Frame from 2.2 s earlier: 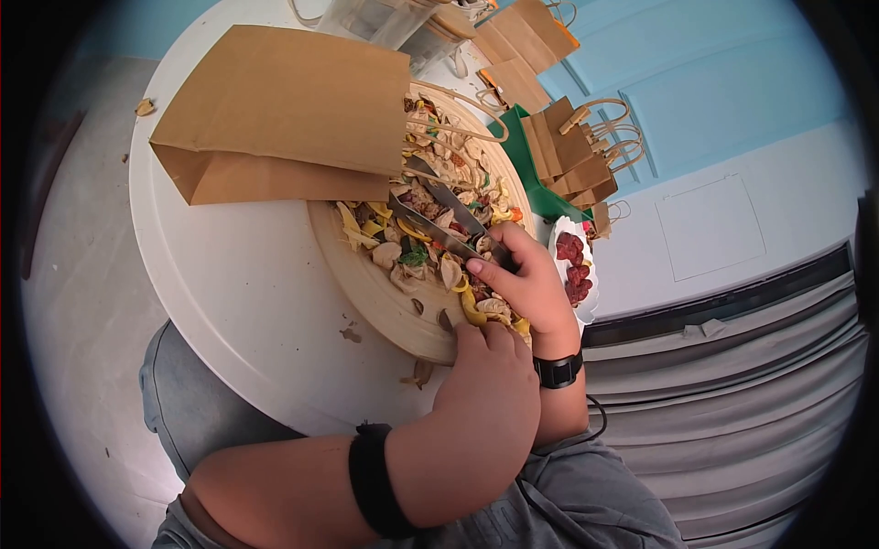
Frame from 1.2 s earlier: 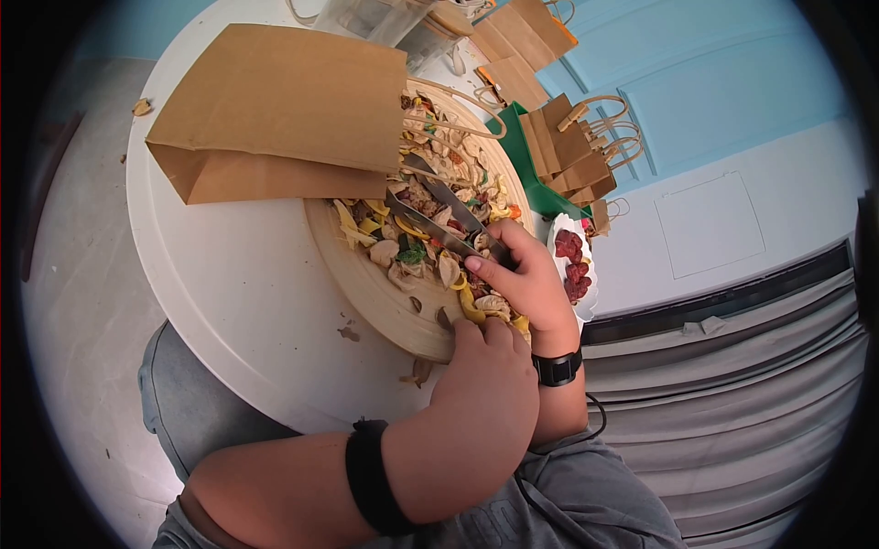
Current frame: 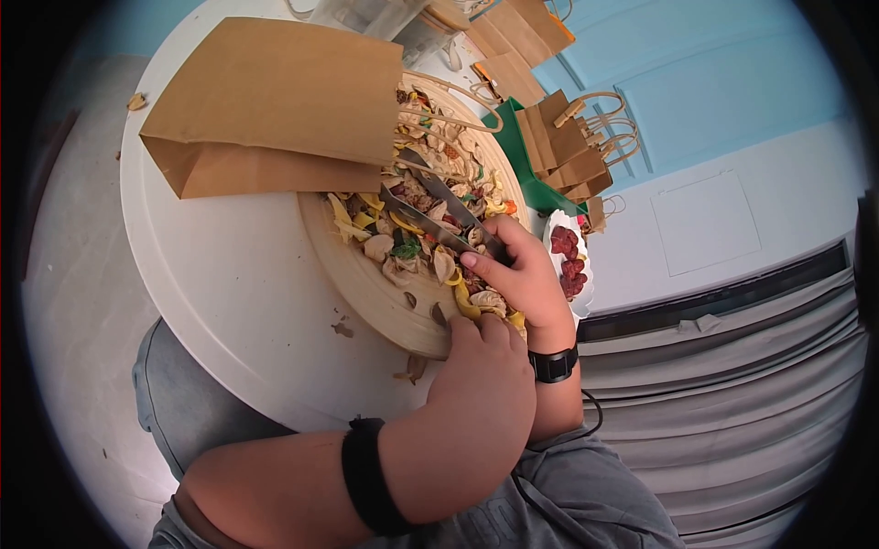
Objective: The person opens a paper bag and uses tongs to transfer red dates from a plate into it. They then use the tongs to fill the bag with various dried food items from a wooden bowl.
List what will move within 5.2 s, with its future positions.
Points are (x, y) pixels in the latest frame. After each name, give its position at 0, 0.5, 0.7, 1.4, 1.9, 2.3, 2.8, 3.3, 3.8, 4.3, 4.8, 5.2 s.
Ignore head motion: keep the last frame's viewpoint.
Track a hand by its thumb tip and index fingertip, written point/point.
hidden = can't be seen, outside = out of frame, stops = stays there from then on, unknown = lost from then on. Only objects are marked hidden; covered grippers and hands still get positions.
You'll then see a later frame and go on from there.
left hand: (492, 391)/(497, 349) (492, 392)/(497, 348) (492, 393)/(499, 347) (488, 397)/(491, 352) (486, 399)/(488, 354) (486, 397)/(487, 355) (492, 390)/(504, 348) (495, 387)/(513, 345) stops

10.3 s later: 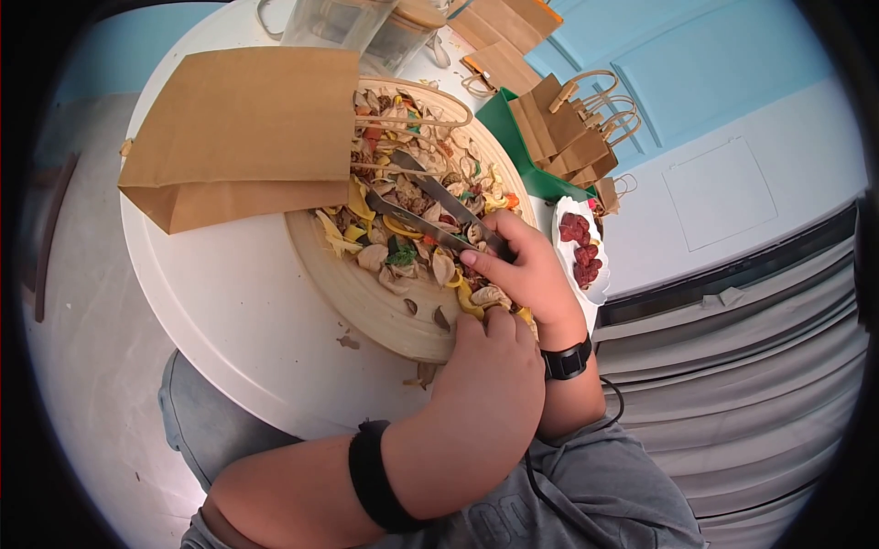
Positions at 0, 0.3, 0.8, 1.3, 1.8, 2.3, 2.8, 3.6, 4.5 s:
metal tongs: (438, 213) (438, 212) (439, 211) (440, 210) (438, 209) (439, 214) (442, 216) (443, 215) (454, 226)
left hand: (504, 382)/(512, 343) (505, 382)/(511, 343) (504, 381)/(508, 345) (504, 380)/(506, 347) (502, 379)/(507, 346) (505, 379)/(514, 343) (509, 381)/(522, 339) (510, 383)/(524, 339) (490, 361)/(537, 238)

